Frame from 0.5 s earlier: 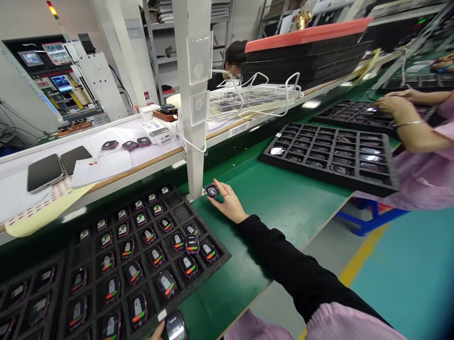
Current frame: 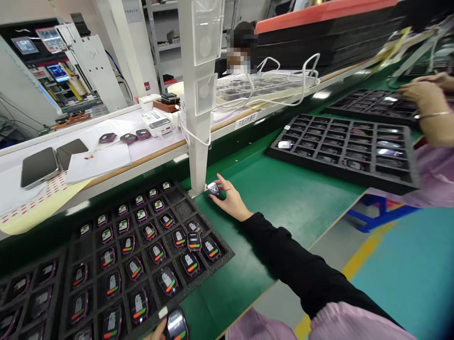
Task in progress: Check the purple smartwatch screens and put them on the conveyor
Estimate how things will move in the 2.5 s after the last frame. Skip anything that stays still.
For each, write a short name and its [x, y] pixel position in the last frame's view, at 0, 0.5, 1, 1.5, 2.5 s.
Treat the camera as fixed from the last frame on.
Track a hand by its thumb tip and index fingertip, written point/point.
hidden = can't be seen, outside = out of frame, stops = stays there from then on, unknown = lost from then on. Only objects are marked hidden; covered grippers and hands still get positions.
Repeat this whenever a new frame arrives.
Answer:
purple smartwatch with white dial graphic: [213, 188] [213, 193] [205, 204] stops
purple smartwatch with red and green screen buttons: [177, 325] [180, 333] outside outside [49, 270]
purple smartwatch with red and green screen buttons: [194, 242] [194, 242] [193, 244] [198, 238] [99, 240]
right hand: [212, 193]/[216, 173] [212, 196]/[218, 177] [194, 245]/[189, 230] [191, 250]/[190, 234] [51, 281]/[74, 229]

